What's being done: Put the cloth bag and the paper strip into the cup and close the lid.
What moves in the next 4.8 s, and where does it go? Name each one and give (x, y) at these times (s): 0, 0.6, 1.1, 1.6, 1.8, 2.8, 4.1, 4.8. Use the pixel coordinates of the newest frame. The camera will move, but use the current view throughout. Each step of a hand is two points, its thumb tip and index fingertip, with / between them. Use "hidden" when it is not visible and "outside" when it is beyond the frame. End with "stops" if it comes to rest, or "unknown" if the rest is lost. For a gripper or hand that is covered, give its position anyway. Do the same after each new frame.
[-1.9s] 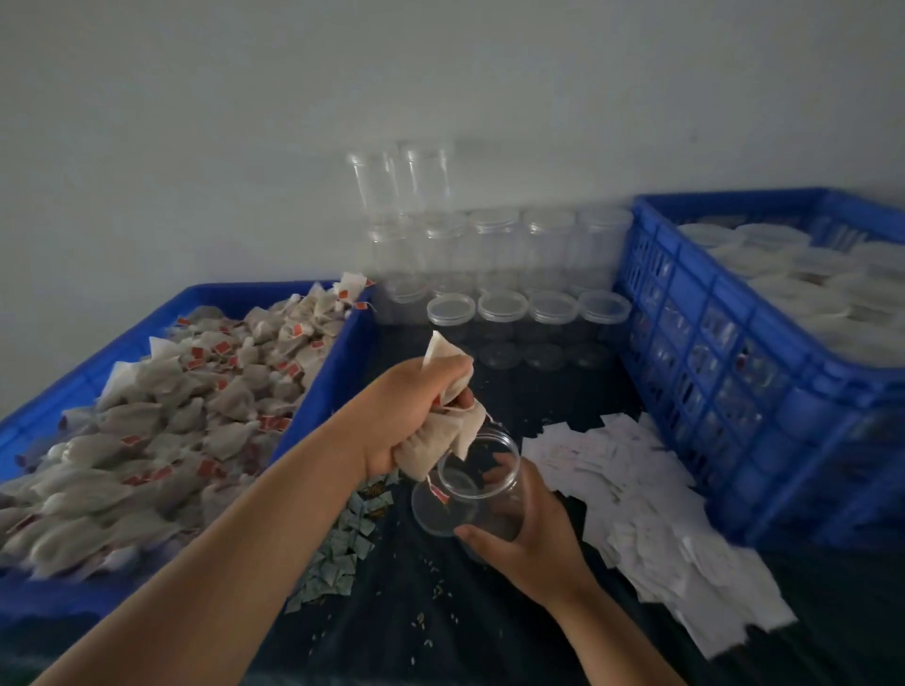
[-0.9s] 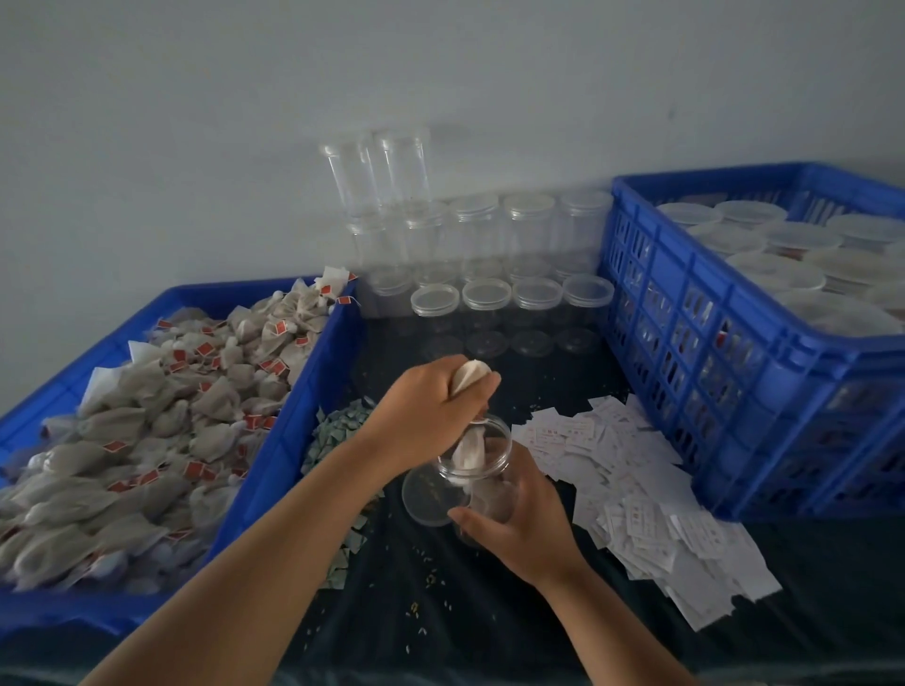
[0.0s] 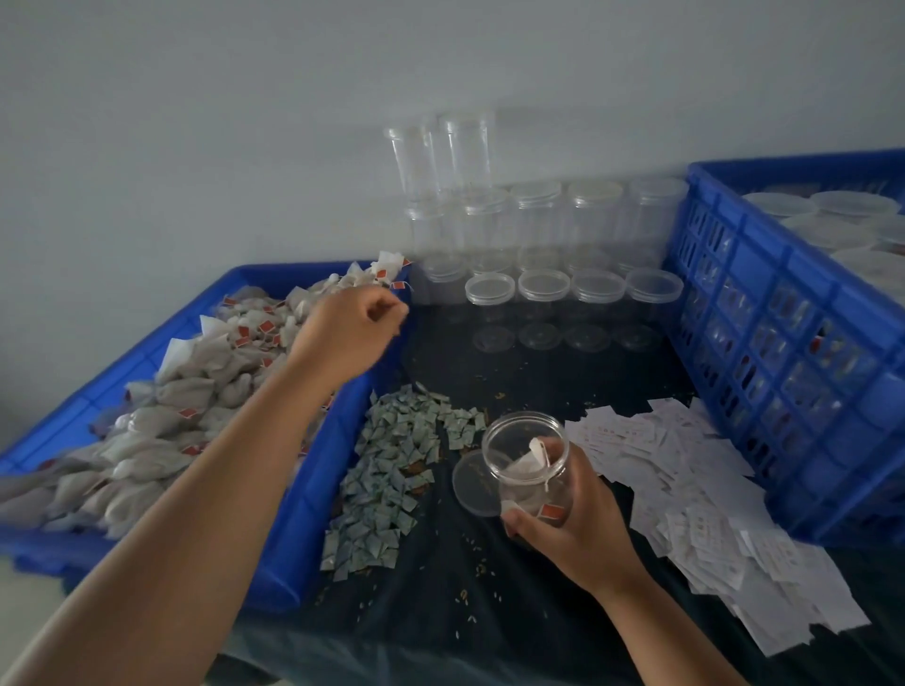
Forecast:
clear plastic jar: (530, 478) (534, 469) (534, 469) (529, 475) (527, 477) (531, 474) (535, 472) (541, 462)
bunch of white cloth tea bags: hidden (322, 381) (301, 323) (402, 356) (493, 406) (518, 432) (541, 476) (549, 461)
left hand: (402, 303)/(407, 310) (333, 388)/(350, 375) (305, 310)/(313, 307) (402, 337)/(417, 318) (504, 405)/(505, 386) (530, 423)/(518, 406) (589, 514)/(555, 482) (429, 450)/(431, 444)
right hand: (503, 508)/(533, 445) (502, 506)/(529, 443) (503, 493)/(532, 438) (502, 505)/(531, 445) (500, 504)/(528, 446) (505, 500)/(534, 446) (508, 509)/(534, 455) (514, 489)/(546, 445)

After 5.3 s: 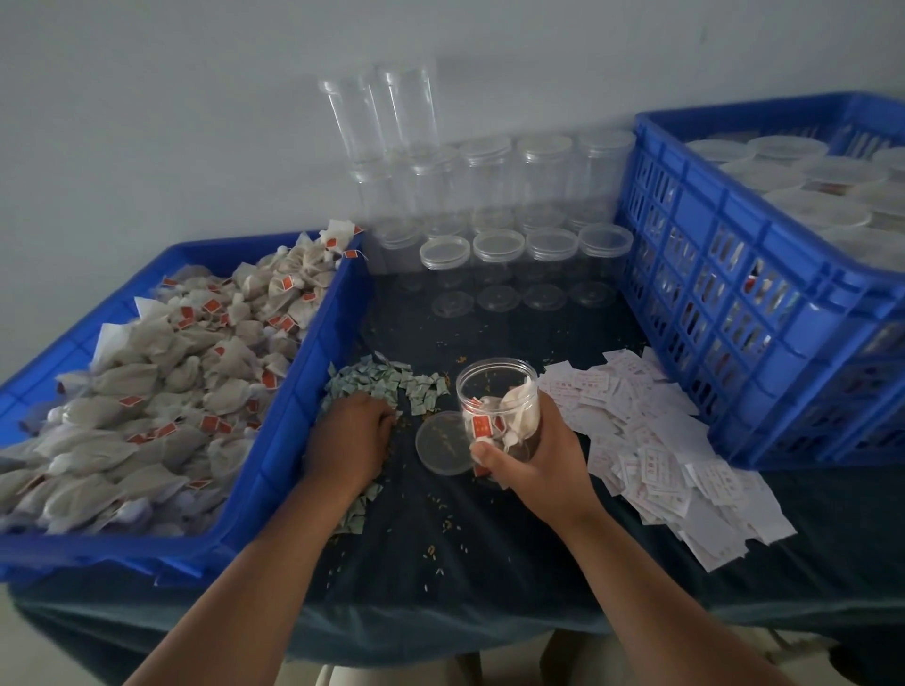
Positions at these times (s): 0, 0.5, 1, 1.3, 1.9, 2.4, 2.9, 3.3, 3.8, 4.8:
clear plastic jar: (501, 417) (500, 418) (500, 417) (499, 418) (506, 428) (569, 461) (574, 451) (573, 455) (569, 466) (553, 467)
clear round jar lid: (445, 443) (445, 443) (445, 443) (445, 443) (445, 443) (445, 443) (445, 443) (445, 443) (457, 432) (485, 404)
bunch of white cloth tea bags: (508, 414) (507, 415) (509, 415) (508, 415) (512, 434) (576, 464) (583, 452) (582, 453) (577, 469) (564, 473)
small green sachet: hidden hidden (368, 403) (381, 369) (496, 415) (560, 442) (566, 432) (565, 433) (558, 440) (544, 455)
white paper slip: hidden hidden hidden hidden hidden hidden hidden (547, 368) (567, 417) (539, 429)
left hand: (388, 412)/(391, 417) (390, 418)/(394, 417) (373, 412)/(372, 388) (377, 368)/(380, 360) (493, 382)/(488, 405) (536, 370)/(547, 366) (548, 417)/(524, 417) (538, 370)/(549, 362) (537, 425)/(577, 433) (486, 389)/(497, 368)
right hand: (473, 442)/(502, 403) (474, 442)/(503, 402) (476, 440)/(503, 399) (475, 439)/(503, 401) (474, 453)/(508, 394) (534, 490)/(573, 425) (546, 472)/(575, 419) (544, 473)/(575, 417) (532, 488)/(562, 434) (525, 496)/(555, 431)

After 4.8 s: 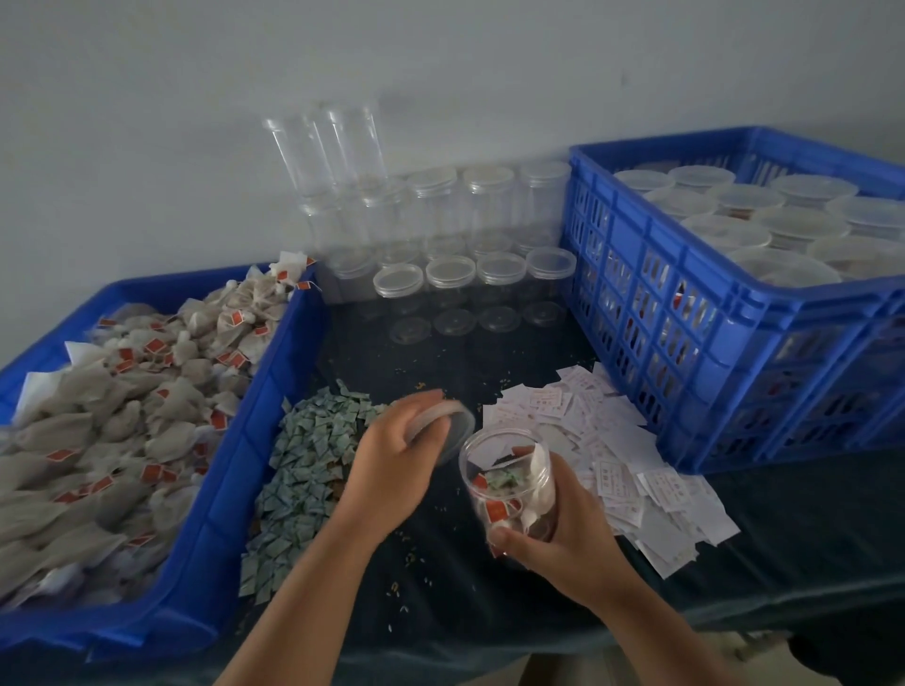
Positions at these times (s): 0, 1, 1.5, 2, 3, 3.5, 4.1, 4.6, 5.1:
clear plastic jar: (509, 489) (525, 504) (522, 504) (519, 504) (528, 511) (531, 501) (518, 509) (600, 465) outside
clear round jar lid: (440, 431) (518, 470) (515, 471) (512, 473) (523, 478) (530, 468) (518, 484) (638, 439) outside
bunch of white cloth tea bags: hidden hidden hidden hidden hidden hidden hidden (565, 507) (886, 151)
bunch of white cloth tea bags: (520, 495) hidden hidden hidden hidden hidden hidden (582, 476) outside
left hand: (441, 416)/(451, 394) (591, 501)/(562, 441) (582, 482)/(569, 412) (570, 504)/(571, 439) (570, 498)/(569, 478) (577, 482)/(550, 419) (541, 456)/(511, 399) (576, 372)/(562, 413) (801, 231)/(782, 227)
right hand: (484, 522)/(510, 453) (496, 517)/(515, 463) (485, 530)/(500, 456) (492, 536)/(500, 461) (491, 544)/(497, 487) (490, 537)/(510, 458) (476, 544)/(531, 419) (567, 516)/(590, 378) outside

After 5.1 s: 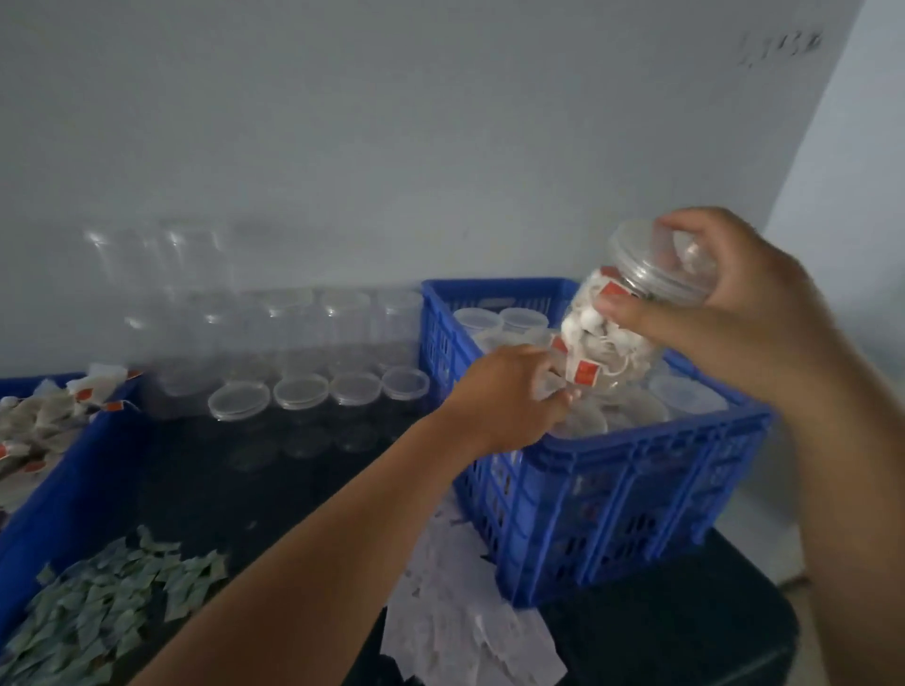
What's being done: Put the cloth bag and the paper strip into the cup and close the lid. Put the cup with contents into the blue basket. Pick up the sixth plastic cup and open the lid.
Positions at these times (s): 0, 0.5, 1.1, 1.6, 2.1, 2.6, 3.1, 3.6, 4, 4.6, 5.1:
clear plastic jar: (626, 314) (575, 250) (559, 310) (554, 325) (554, 325) hidden hidden hidden hidden hidden hidden
clear round jar lid: (665, 260) (585, 218) (562, 285) (555, 304) (555, 304) hidden hidden hidden hidden hidden hidden
bunch of white cloth tea bags: (593, 358) (567, 278) hidden hidden hidden hidden hidden hidden hidden hidden hidden
bunch of white cloth tea bags: (614, 315) (575, 257) hidden hidden hidden hidden hidden hidden hidden hidden hidden
clear plastic jar: (246, 429) (246, 429) (246, 429) (246, 429) (246, 429) (246, 429) (246, 429) (246, 429) (228, 424) (282, 628) (288, 634)
clear round jar lid: (239, 400) (239, 400) (239, 400) (239, 400) (239, 400) (239, 400) (239, 400) (239, 400) (218, 396) (269, 593) (273, 598)
left hand: (574, 389)/(565, 381) (589, 414)/(582, 378) (580, 404)/(577, 377) (573, 403)/(568, 366) (525, 420)/(519, 409) (296, 537)/(299, 540) (229, 605)/(228, 617) (228, 590)/(208, 632) (227, 590)/(208, 637) (229, 590)/(206, 633) (254, 550)/(264, 535)
right hand: (606, 299)/(653, 206) (552, 253)/(598, 216) (541, 314)/(568, 278) (529, 293)/(549, 279) (491, 346)/(482, 367) (479, 358)/(482, 371) (231, 537)/(244, 503) (208, 433)/(227, 376) (202, 429)/(218, 381) (224, 675)/(289, 536) outside/(281, 576)

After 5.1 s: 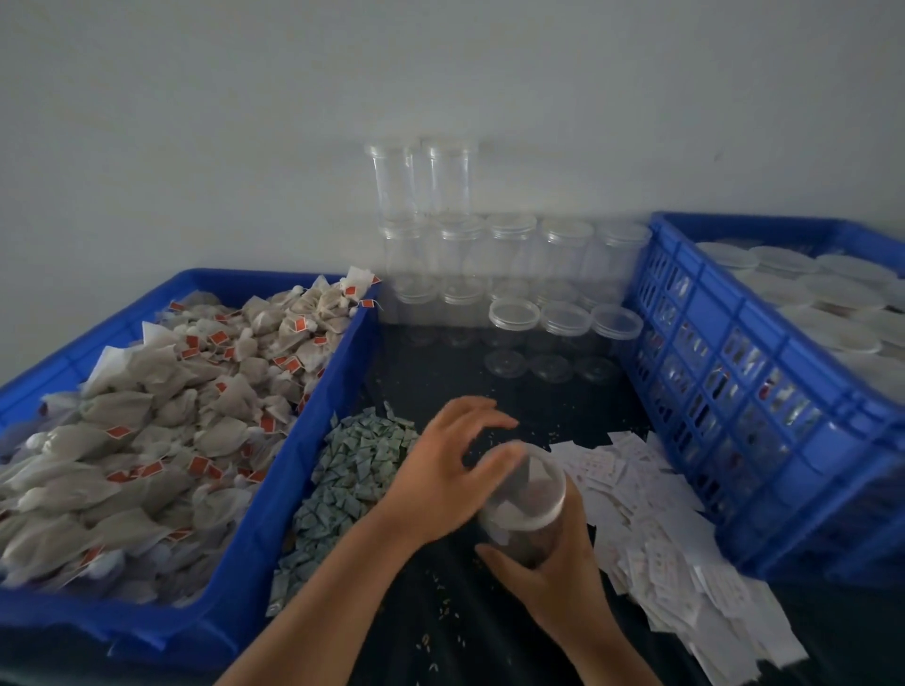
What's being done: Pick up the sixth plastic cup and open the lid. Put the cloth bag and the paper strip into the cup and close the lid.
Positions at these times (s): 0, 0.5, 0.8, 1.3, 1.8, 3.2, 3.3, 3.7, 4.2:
clear plastic jar: (520, 519) (525, 528) (518, 529) (512, 533) (504, 532) (514, 521) (516, 520) (521, 517) (513, 517)
clear round jar lid: (520, 485) (518, 492) (508, 490) (503, 501) (485, 494) (449, 529) stops
bunch of white cloth tea bags: hidden hidden hidden hidden hidden hidden hidden (262, 434) (318, 362)
left hand: (518, 440)/(514, 431) (576, 502)/(555, 475) (586, 511)/(512, 429) (553, 543)/(539, 457) (528, 498)/(493, 458) (276, 382)/(279, 364) (257, 416)/(258, 387) (250, 449)/(249, 432) (308, 321)/(308, 343)
right hand: (475, 555)/(526, 469) (474, 540)/(502, 487) (463, 552)/(510, 475) (468, 554)/(507, 485) (463, 550)/(518, 481) (474, 584)/(517, 486) (475, 583)/(515, 486) (480, 577)/(515, 489) (472, 579)/(518, 482)

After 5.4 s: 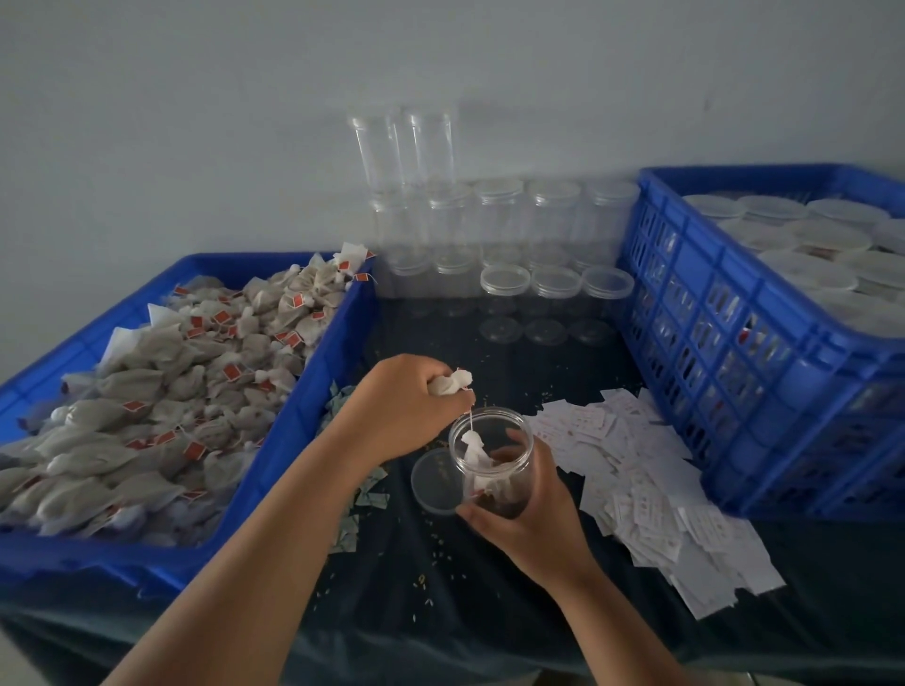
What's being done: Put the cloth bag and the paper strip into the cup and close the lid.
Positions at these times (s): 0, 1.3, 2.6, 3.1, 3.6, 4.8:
bunch of white cloth tea bags: (470, 429) (497, 483) (497, 481) (498, 484) (499, 495) hidden
bunch of white cloth tea bags: hidden hidden (220, 345) (444, 384) (489, 430) (500, 472)
left hand: (472, 390)/(443, 412) (305, 363)/(325, 355) (201, 325)/(233, 346) (430, 363)/(445, 366) (502, 434)/(476, 416) (535, 503)/(510, 464)

